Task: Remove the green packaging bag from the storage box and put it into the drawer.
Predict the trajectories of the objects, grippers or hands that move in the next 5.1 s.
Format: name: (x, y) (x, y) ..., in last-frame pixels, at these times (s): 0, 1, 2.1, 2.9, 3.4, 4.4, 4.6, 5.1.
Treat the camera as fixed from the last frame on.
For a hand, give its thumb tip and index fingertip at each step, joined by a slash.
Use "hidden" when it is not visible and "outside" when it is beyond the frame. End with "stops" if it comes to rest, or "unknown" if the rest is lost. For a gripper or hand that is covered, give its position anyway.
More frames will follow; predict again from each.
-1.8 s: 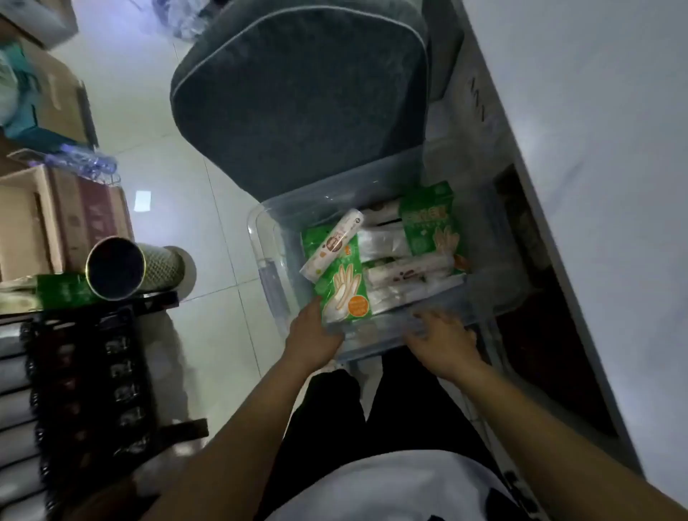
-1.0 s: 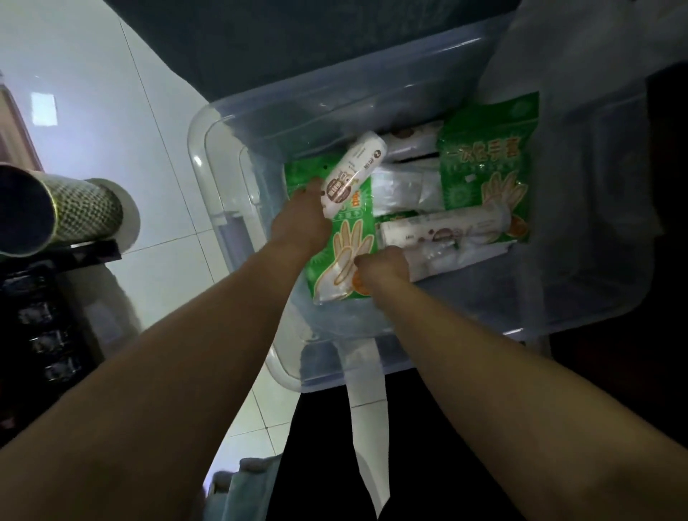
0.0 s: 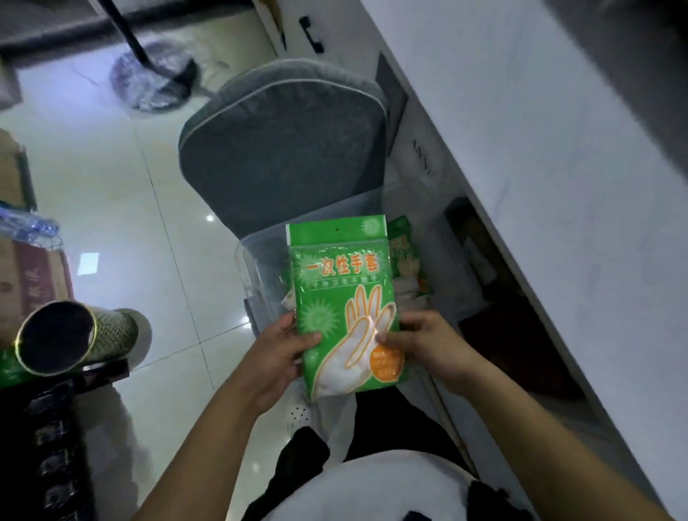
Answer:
green pack of disposable gloves: (344, 306) (332, 313) (393, 345) outside outside outside outside outside
green pack of disposable gloves: (404, 256) (387, 249) (607, 472) outside outside outside outside outside
left hand: (325, 339)/(326, 312) (329, 327)/(323, 311) (350, 393)/(366, 345) outside outside outside outside outside
right hand: (380, 341)/(372, 334) (397, 249)/(402, 250) (654, 497)/outside unknown

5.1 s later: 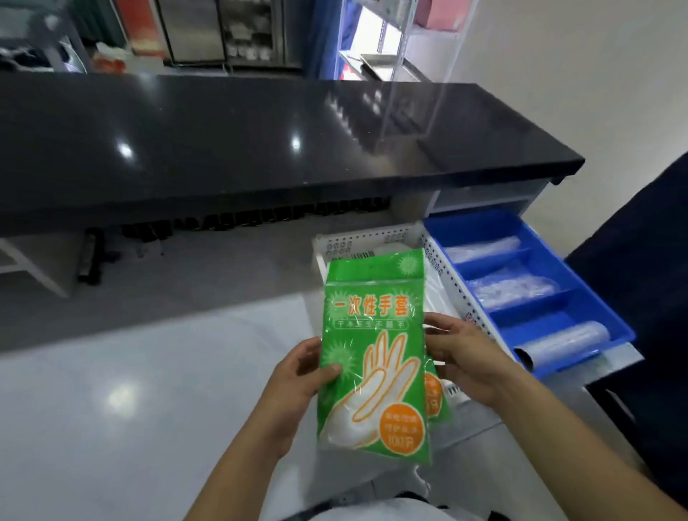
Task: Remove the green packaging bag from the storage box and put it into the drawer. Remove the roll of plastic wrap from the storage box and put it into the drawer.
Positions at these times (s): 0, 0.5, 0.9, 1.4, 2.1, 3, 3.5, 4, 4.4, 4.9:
green pack of disposable gloves: (374, 354) (374, 358) (438, 325) (589, 191) (494, 224) (499, 221) (505, 222) (552, 234) hidden hidden
green pack of disposable gloves: (434, 381) (382, 357) (429, 325) (571, 189) (478, 224) (480, 219) (483, 220) hidden hidden hidden
left hand: (339, 370)/(337, 343) (343, 375)/(338, 349) (392, 347)/(372, 299) (516, 253)/(501, 224) (480, 289)/(452, 266) (480, 289)/(453, 267) (475, 290)/(448, 268) (524, 353)/(481, 304) outside outside
right hand: (412, 341)/(400, 323) (416, 367)/(405, 344) (462, 330)/(443, 319) (593, 208)/(597, 192) (502, 220)/(485, 216) (475, 246)/(464, 224) (477, 249)/(461, 226) (511, 308)/(488, 273) outside outside

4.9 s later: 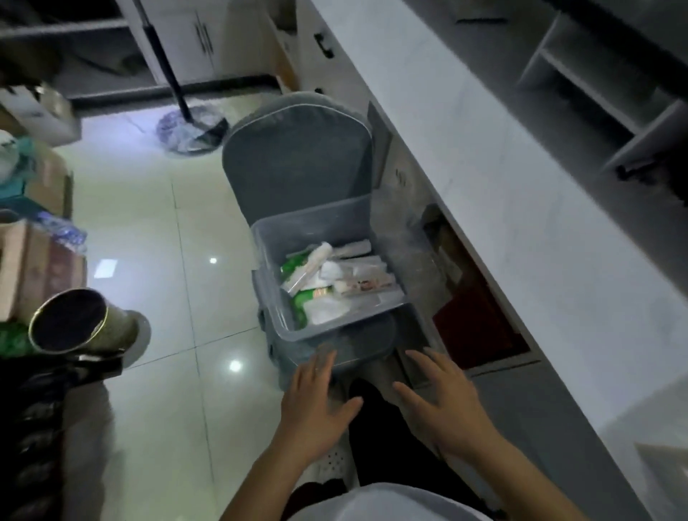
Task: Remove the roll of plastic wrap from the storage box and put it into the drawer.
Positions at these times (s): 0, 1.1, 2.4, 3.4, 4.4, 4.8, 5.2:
white roll of plastic wrap: (307, 269) (317, 254) (309, 270) (320, 230) outside outside outside
white roll of plastic wrap: (363, 284) (363, 284) (358, 283) (390, 253) outside hidden outside
left hand: (360, 391)/(331, 343) (326, 277)/(310, 266) (324, 271)/(305, 270) (330, 242)/(324, 223) outside outside outside
right hand: (394, 380)/(405, 346) (388, 319)/(386, 303) (367, 283)/(361, 280) (375, 265)/(394, 248) outside unknown

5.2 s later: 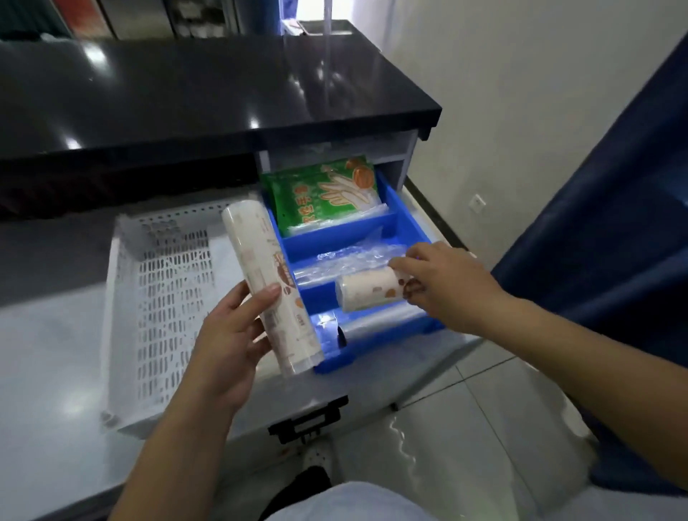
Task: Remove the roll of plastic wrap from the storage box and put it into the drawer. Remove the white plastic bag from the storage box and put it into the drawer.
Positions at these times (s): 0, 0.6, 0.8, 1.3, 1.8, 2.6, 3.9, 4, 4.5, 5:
white roll of plastic wrap: (273, 286) (300, 247) (344, 238) (414, 277) (423, 278) (415, 284) hidden hidden hidden hidden
left hand: (278, 294)/(280, 275) (308, 259)/(300, 237) (350, 257)/(333, 222) (403, 295)/(406, 265) (398, 297)/(405, 265) (404, 351)/(379, 292) outside outside outside outside
right hand: (408, 293)/(392, 263) (399, 282)/(404, 276) (403, 285)/(399, 289) (472, 274)/(462, 254) (450, 308)/(433, 271) (442, 317)/(429, 282) outside outside outside outside

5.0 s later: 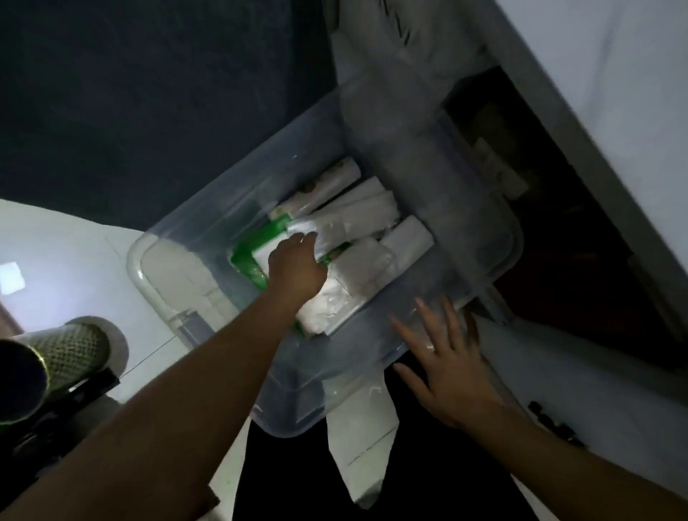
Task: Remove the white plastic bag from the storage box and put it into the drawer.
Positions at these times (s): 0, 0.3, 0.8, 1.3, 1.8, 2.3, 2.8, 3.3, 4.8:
bundle of white plastic bags: (344, 223) (351, 219) (343, 236) (267, 284) (248, 278) (249, 254) hidden hidden hidden
bundle of white plastic bags: (346, 281) (346, 281) (346, 281) (348, 276) (349, 274) (387, 266) (687, 402) hidden hidden
left hand: (323, 262)/(312, 232) (333, 237)/(333, 209) (316, 252)/(323, 234) (275, 315)/(263, 295) (243, 313)/(233, 289) (241, 375)/(214, 239) unknown
right hand: (395, 363)/(396, 317) (392, 355)/(396, 312) (389, 355)/(396, 326) (337, 275)/(356, 277) (347, 276)/(356, 277) (377, 278)/(368, 239) unknown

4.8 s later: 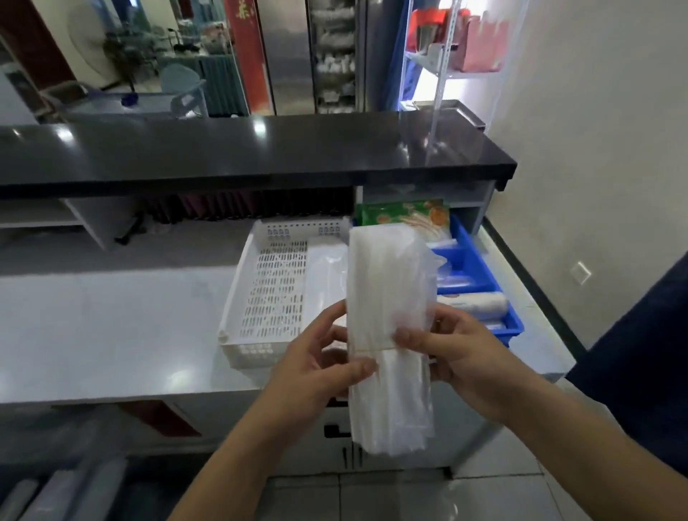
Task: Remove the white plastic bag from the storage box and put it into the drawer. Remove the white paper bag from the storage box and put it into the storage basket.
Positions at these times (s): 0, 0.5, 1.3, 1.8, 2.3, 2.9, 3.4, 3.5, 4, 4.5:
bundle of white plastic bags: (390, 338) (456, 196) (405, 258) (415, 248) (417, 249) (445, 244) hidden hidden hidden hidden
bundle of white plastic bags: (400, 342) (459, 203) (406, 258) (406, 250) (405, 249) hidden hidden hidden hidden hidden
left hand: (375, 364)/(364, 300) (369, 292)/(354, 268) (368, 300)/(366, 275) (366, 298)/(348, 280) (366, 295)/(349, 279) (338, 286)/(276, 270) (185, 479)/(86, 506) outside outside outside
right hand: (396, 333)/(386, 315) (457, 215)/(455, 194) (411, 261)/(399, 260) (413, 249)/(404, 247) (417, 253)/(407, 240) (346, 264)/(323, 242) (188, 425)/(158, 397) (129, 463)/(108, 428) outside outside

